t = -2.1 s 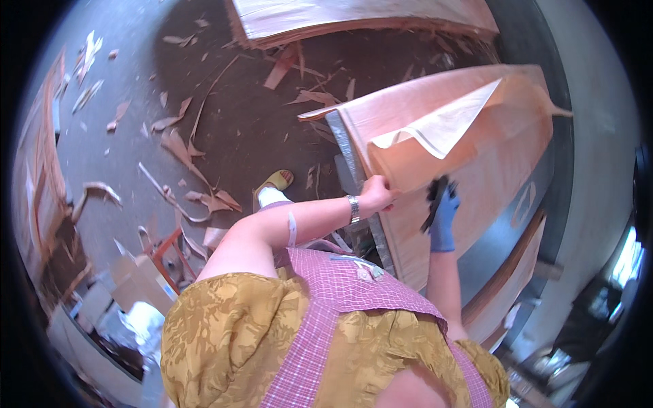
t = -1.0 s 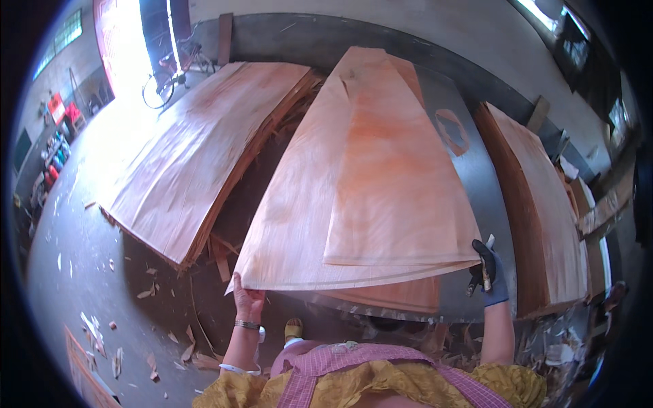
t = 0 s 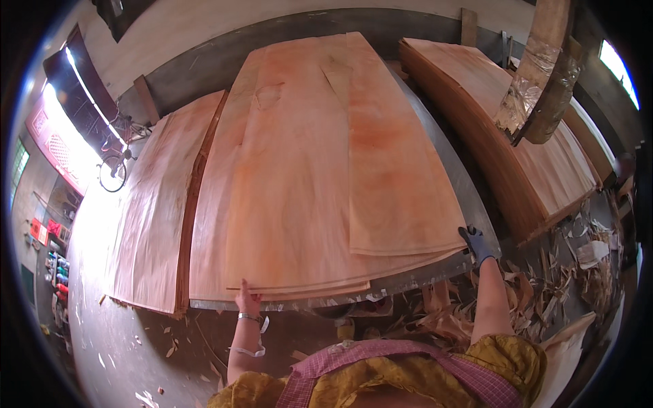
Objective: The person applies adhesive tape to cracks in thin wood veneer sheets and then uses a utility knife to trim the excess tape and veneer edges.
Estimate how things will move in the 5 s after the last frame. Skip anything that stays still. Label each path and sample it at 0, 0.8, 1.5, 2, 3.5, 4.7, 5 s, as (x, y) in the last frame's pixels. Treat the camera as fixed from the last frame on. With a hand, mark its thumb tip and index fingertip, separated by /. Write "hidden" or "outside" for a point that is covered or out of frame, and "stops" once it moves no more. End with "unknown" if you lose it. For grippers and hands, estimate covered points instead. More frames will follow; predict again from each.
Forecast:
large thin wood veneer sheet: (332, 173) (341, 156) (302, 165) (318, 162) (409, 173) (317, 171) (317, 171)
utility knife: (470, 237) (461, 240) (445, 248) (437, 273) (520, 298) (553, 164) (493, 127)
long narrow veneer strip: hidden hidden hidden hidden (527, 197) (545, 140) (531, 105)
left hand: (242, 283)/(247, 288) (253, 266)/(257, 269) (228, 277)/(234, 280) (264, 273)/(266, 278) (369, 268)/(356, 264) (455, 182)/(438, 178) (439, 122)/(424, 115)
right hand: (460, 232)/(465, 234) (455, 230)/(459, 236) (438, 253)/(444, 249) (430, 251)/(427, 263) (520, 293)/(517, 302) (551, 165)/(552, 165) (495, 128)/(493, 124)

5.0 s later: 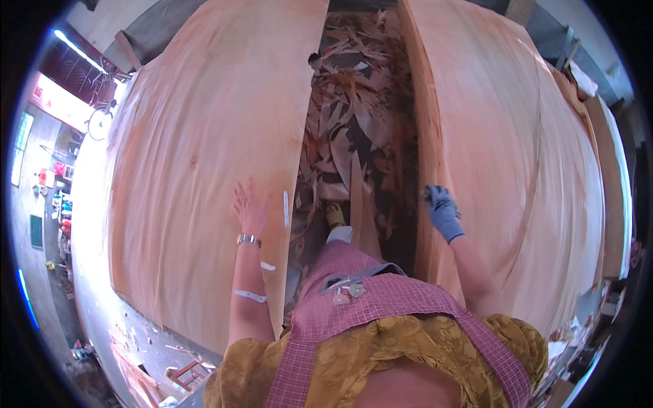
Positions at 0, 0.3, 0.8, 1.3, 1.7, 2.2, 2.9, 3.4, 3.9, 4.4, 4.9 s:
large thin wood veneer sheet: (214, 163) (214, 163) (244, 71) (261, 65) (250, 72) (248, 66) (243, 55) stops
utility knife: (426, 194) (396, 136) (309, 25) (295, 24) (276, 23) (310, 7) (363, 116) (362, 70) outside outside outside
tapered veneer scrap: hidden hidden hidden hidden hidden hidden (362, 125) (348, 74) (351, 3) outside (275, 14)
left hand: (268, 195)/(246, 179) (286, 114)/(266, 105) (265, 98)/(246, 97) (263, 106)/(243, 104) (238, 101)/(220, 102) (257, 88)/(240, 88) unknown
right hand: (430, 198)/(430, 188) (398, 137)/(398, 128) (310, 27)/(304, 21) (288, 27)/(280, 23) (268, 27)/(262, 23) (310, 11)/(306, 6) (360, 117)/(360, 117) (357, 69)/(357, 71) outside outside outside

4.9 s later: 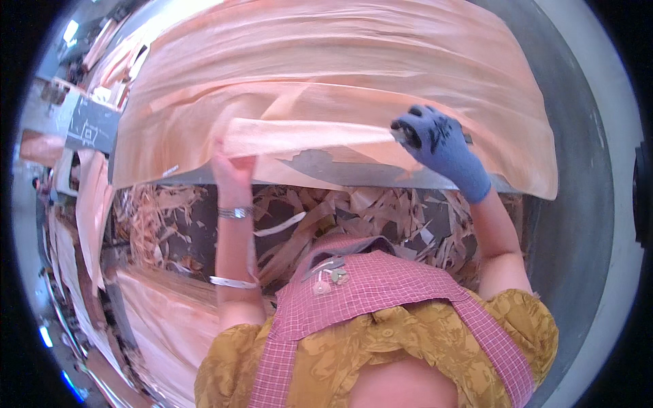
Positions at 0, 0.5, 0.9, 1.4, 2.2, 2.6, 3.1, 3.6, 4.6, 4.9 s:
utility knife: (434, 136) (391, 121) (410, 158) (417, 159) (296, 143) (293, 140) (280, 148) (352, 139) (328, 26) (319, 147)
tapered veneer scrap: (306, 137) (293, 129) (303, 142) (306, 147) (286, 154) (268, 152) (266, 152) (282, 146) (263, 105) (263, 105)
left hand: (219, 132)/(236, 121) (237, 129)/(239, 129) (256, 143)/(254, 147) (263, 148)/(258, 157) (265, 152)/(256, 161) (285, 154)/(254, 146) (288, 154)/(248, 142) (320, 148)/(296, 135) (315, 148)/(303, 143) (306, 151)/(302, 147)
right hand: (403, 135)/(403, 127) (377, 121)/(363, 110) (397, 161)/(384, 153) (405, 165)/(392, 156) (298, 146)/(299, 147) (293, 143)/(294, 143) (289, 144)/(283, 142) (358, 142)/(356, 137) (326, 42)/(325, 36) (311, 153)/(311, 156)

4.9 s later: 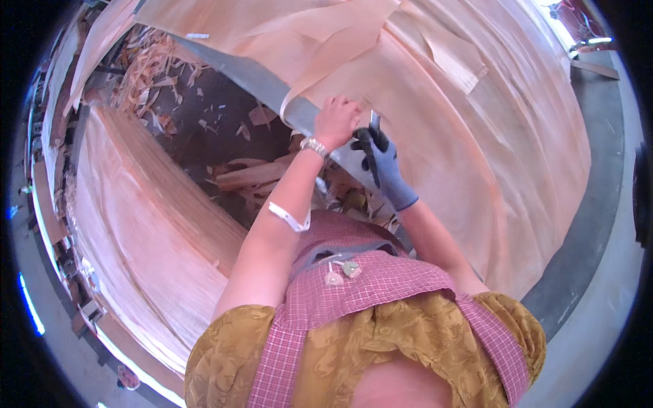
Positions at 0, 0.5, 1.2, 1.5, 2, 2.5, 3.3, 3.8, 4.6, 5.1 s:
large thin wood veneer sheet: (428, 102) (428, 102) (428, 102) (428, 102) (428, 102) (428, 102) (428, 102) (428, 102) (428, 102) (420, 87)
utility knife: (374, 133) (333, 216) (392, 178) (388, 107) (384, 133) (419, 188) (357, 171) (401, 171) (442, 159) (426, 190)
white adhesive tape strip: (289, 217) (294, 210) (377, 183) (373, 118) (364, 129) (406, 179) (350, 225) (304, 211) stops
small veneer patch: (372, 153) (381, 145) (383, 133) (368, 134) (360, 128) (381, 142) (381, 142) (381, 142) (388, 138) (384, 156)
narrow pointed veneer offcut: hidden hidden hidden hidden hidden hidden hidden hidden (364, 118) (287, 198)
left hand: (356, 120)/(355, 111) (357, 113)/(356, 106) (355, 128)/(361, 110) (356, 132)/(354, 112) (353, 133)/(362, 107) (369, 141)/(386, 117) (384, 88)/(389, 64) (308, 109)/(301, 110) (368, 123)/(374, 126) (289, 192)/(290, 196)
right hand: (363, 134)/(358, 133) (325, 220)/(317, 205) (380, 183)/(381, 174) (372, 116)/(370, 116) (370, 132)/(367, 136) (411, 179)/(406, 180) (346, 189)/(353, 171) (399, 180)/(410, 160) (430, 169)/(428, 171) (427, 190)/(434, 174)

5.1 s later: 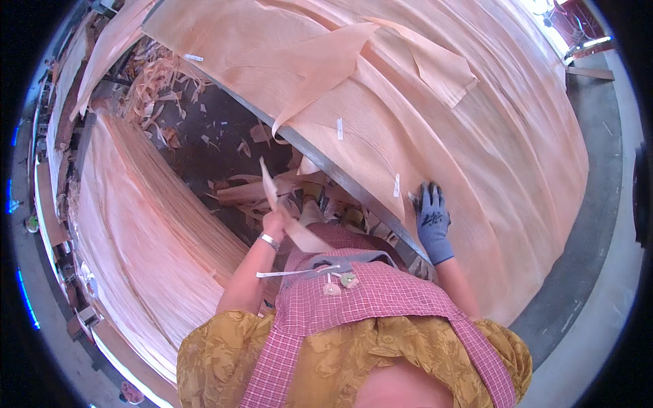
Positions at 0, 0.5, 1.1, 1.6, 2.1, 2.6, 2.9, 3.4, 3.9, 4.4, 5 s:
large thin wood veneer sheet: (408, 102) (379, 95) (377, 78) (357, 64) stops
utility knife: (416, 202) (397, 225) (395, 207) (454, 66) (369, 11) outside (288, 2) (291, 27) (286, 7) (317, 40) (277, 22)
tapered veneer scrap: (332, 61) (332, 61) (332, 61) (340, 70) (268, 34) outside outside outside outside outside outside
left hand: (286, 206)/(286, 210) (256, 125)/(257, 135) (244, 134)/(245, 139) (320, 101)/(299, 67) (205, 69)/(204, 71) outside (266, 9)/(270, 4) (274, 11)/(271, 0) (278, 12)/outside (276, 13)/outside (270, 14)/outside
right hand: (418, 203)/(424, 187) (402, 228)/(408, 212) (406, 213)/(408, 196) (450, 72)/(457, 62) (365, 23)/(367, 16) (300, 4)/(307, 2) (289, 6)/(294, 3) (294, 28)/(298, 28) (293, 8)/(292, 7) (317, 42)/(325, 38) (274, 23)/(278, 23)

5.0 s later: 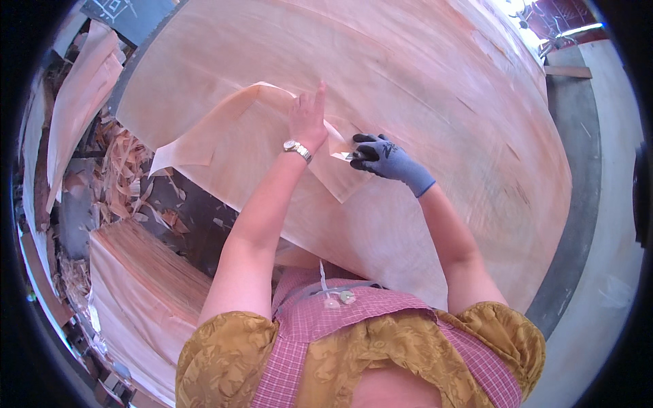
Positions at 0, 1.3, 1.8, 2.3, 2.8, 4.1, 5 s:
utility knife: (357, 156) (356, 264) (362, 240) (378, 151) (380, 160) (361, 142) (344, 162)
white adhesive tape strip: (322, 276) (322, 276) (347, 256) (364, 152) (365, 167) (334, 149) (326, 138)
left hand: (330, 125)/(322, 86) (337, 130)/(344, 110) (337, 132)/(344, 116) (340, 139)/(350, 131) (344, 125)/(346, 112) (315, 120)/(315, 120) (321, 117)/(322, 101)
right hand: (358, 163)/(357, 154) (351, 278)/(354, 277) (348, 246)/(340, 250) (365, 140)/(355, 140) (369, 146)/(356, 144) (347, 158)/(340, 148) (333, 151)/(329, 156)

